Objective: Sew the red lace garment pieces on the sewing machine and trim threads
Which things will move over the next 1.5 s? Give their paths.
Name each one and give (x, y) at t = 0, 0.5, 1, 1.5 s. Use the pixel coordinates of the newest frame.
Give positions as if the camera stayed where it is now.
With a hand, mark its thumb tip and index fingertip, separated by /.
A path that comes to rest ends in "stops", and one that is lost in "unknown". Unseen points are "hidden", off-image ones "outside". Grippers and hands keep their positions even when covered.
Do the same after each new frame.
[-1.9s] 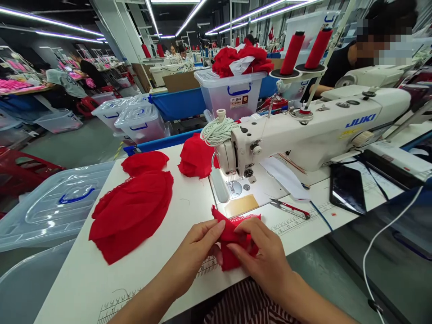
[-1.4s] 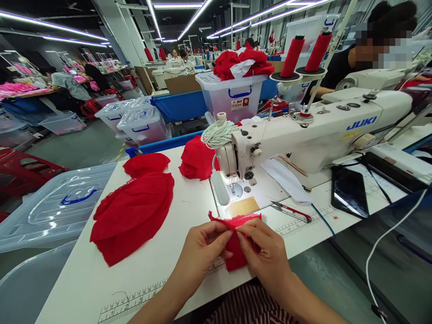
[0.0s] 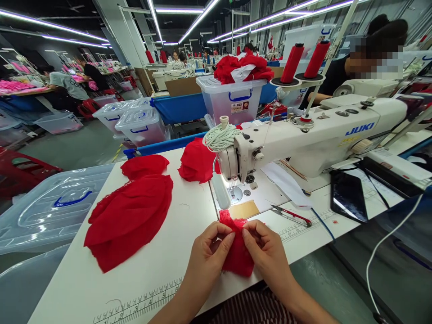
small red lace garment piece: (238, 244) (236, 243) (234, 246) (242, 234)
left hand: (235, 233)/(234, 242) (232, 235)/(230, 242) (224, 230)/(224, 245) (231, 262)/(241, 260)
right hand: (241, 229)/(241, 239) (238, 235)/(237, 235) (234, 248)/(237, 233) (253, 252)/(228, 230)

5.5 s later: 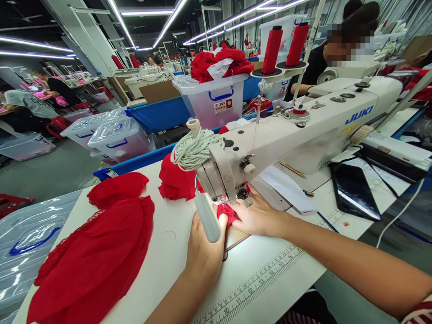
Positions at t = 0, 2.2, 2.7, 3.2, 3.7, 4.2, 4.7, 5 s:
right hand: (233, 217)/(225, 205) (241, 208)/(239, 215) (240, 208)/(238, 213) (238, 212)/(235, 217) (236, 207)/(234, 209) (234, 208)/(231, 206) (239, 214)/(239, 221) (239, 215)/(239, 221)

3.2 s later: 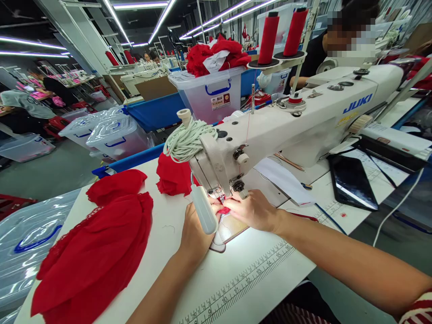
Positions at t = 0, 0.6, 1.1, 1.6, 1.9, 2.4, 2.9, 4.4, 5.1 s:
left hand: (216, 211)/(224, 211) (219, 204)/(221, 205) (218, 203)/(220, 206) (213, 212)/(224, 212) (228, 228)/(227, 212) (223, 228)/(226, 210) (219, 218)/(223, 208) (221, 208)/(220, 209) (216, 204)/(220, 204)
right hand: (235, 205)/(232, 210) (233, 201)/(231, 202) (231, 202)/(229, 200) (236, 208)/(236, 215) (237, 208)/(237, 215) (239, 203)/(241, 211) (241, 202)/(241, 210) (227, 202)/(228, 202) (227, 200)/(227, 205)

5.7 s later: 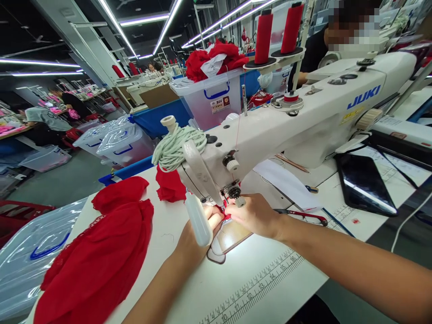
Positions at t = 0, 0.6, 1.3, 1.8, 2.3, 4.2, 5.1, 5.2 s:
left hand: (220, 218)/(227, 222) (226, 241)/(226, 219) (229, 238)/(227, 217) (213, 212)/(217, 211) (215, 212)/(216, 213) (210, 235)/(226, 219) (211, 233)/(224, 214) (212, 234)/(224, 214)
right hand: (234, 211)/(235, 220) (235, 215)/(242, 224) (238, 212)/(243, 220) (229, 208)/(233, 214) (226, 211)/(224, 212) unknown

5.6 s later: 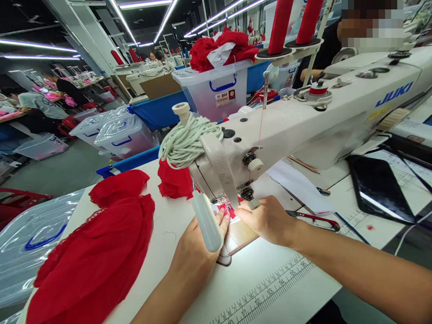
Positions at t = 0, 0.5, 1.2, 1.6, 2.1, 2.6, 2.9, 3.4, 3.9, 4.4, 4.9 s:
left hand: (215, 234)/(229, 217) (216, 234)/(228, 217) (216, 230)/(230, 215) (217, 231)/(229, 216) (218, 231)/(229, 214) (231, 238)/(232, 217) (237, 241)/(233, 217) stops
right hand: (253, 212)/(251, 222) (253, 212)/(252, 221) (251, 213)/(249, 221) (253, 214)/(249, 222) (252, 212)/(250, 222) (249, 213)/(249, 221) (249, 212)/(249, 220) (249, 213)/(248, 219) (243, 208)/(247, 216) (245, 196)/(248, 210) (246, 197)/(251, 211)

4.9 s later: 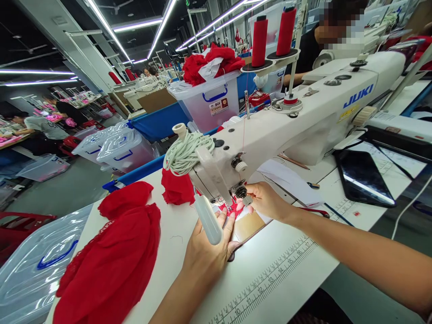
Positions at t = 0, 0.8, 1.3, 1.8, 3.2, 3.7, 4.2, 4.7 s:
left hand: (237, 239)/(233, 215) (223, 220)/(228, 215) (223, 214)/(226, 211) (223, 210)/(224, 211) (221, 233)/(234, 216) (219, 234)/(232, 218) (216, 235)/(233, 216) (235, 243)/(232, 218)
right hand: (242, 196)/(247, 208) (245, 214)/(238, 216) (237, 208)/(236, 213) (234, 207)/(235, 213) (252, 211)/(252, 221) (245, 212)/(249, 221) (250, 213)/(250, 220) (250, 211)/(250, 220)

